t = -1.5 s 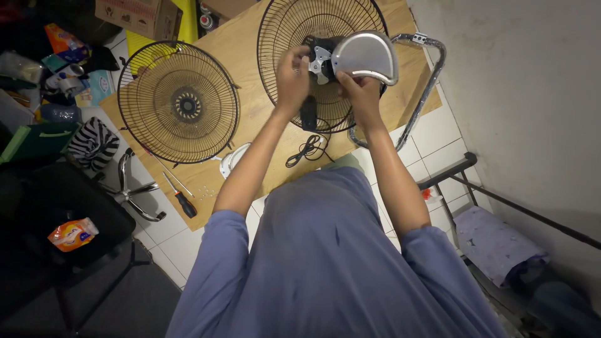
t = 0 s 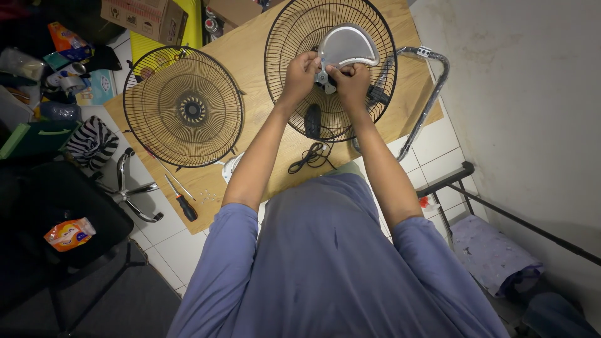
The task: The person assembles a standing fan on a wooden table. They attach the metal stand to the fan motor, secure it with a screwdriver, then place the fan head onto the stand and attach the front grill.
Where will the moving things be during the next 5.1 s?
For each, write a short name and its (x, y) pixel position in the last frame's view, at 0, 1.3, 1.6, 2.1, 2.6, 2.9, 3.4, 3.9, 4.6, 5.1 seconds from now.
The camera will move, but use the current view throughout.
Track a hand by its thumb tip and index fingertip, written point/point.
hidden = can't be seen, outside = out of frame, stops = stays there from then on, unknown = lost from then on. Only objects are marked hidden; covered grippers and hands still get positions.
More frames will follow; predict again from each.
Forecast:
silver fan blade: (347, 47) (334, 39) (335, 36) (335, 34) (332, 38) stops
left hand: (319, 59)/(322, 57) (318, 63)/(319, 60) (318, 63)/(318, 60) (319, 63)/(318, 62) (315, 64)/(317, 63) (316, 63)/(317, 62) (317, 62)/(312, 51) stops
right hand: (328, 68)/(334, 68) (323, 67)/(328, 59) (324, 66)/(346, 59) (321, 71)/(323, 65) (321, 73)/(322, 69) (321, 72)/(323, 70) (322, 75)/(323, 68) (322, 76)/(324, 71) (321, 70)/(326, 66) (322, 69)/(326, 66)

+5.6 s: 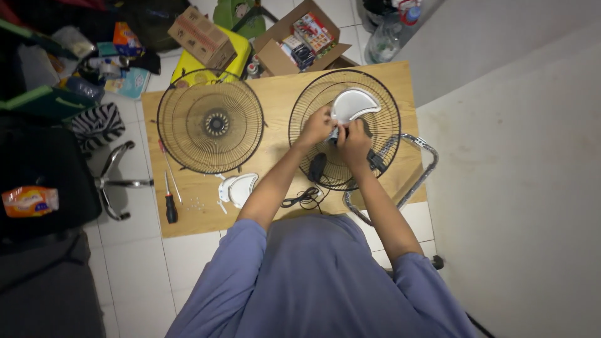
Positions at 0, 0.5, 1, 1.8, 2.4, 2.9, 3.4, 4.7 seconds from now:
silver fan blade: (354, 104) (350, 105) (348, 105) (328, 114) (328, 114) (328, 114) (328, 114) (360, 105)
black and orange screwdriver: (170, 200) (170, 200) (170, 200) (170, 200) (166, 194) (158, 183) (306, 149) (368, 127)
left hand: (336, 121)/(333, 110) (336, 123)/(334, 113) (336, 124)/(332, 114) (267, 151)/(262, 142) (174, 203)/(165, 203) (170, 189)/(168, 188) (307, 162)/(308, 155) (338, 124)/(341, 121)
right hand: (340, 125)/(345, 126) (338, 127)/(345, 128) (347, 125)/(350, 127) (271, 154)/(278, 145) (187, 204)/(182, 192) (193, 197)/(192, 183) (300, 165)/(308, 150) (372, 135)/(372, 122)

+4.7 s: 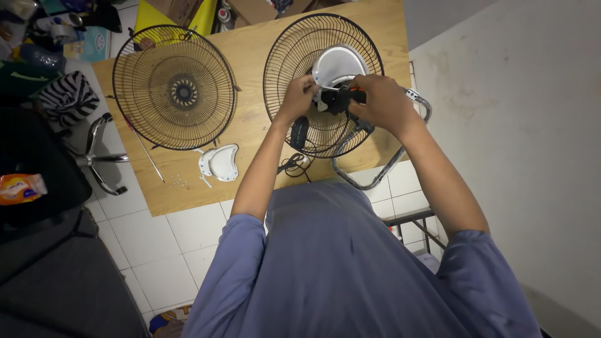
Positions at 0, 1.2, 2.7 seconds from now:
black and orange screwdriver: (347, 95) (343, 93) (322, 86)
right hand: (353, 104)/(353, 88) (346, 104)/(343, 87) (321, 95)/(329, 74)

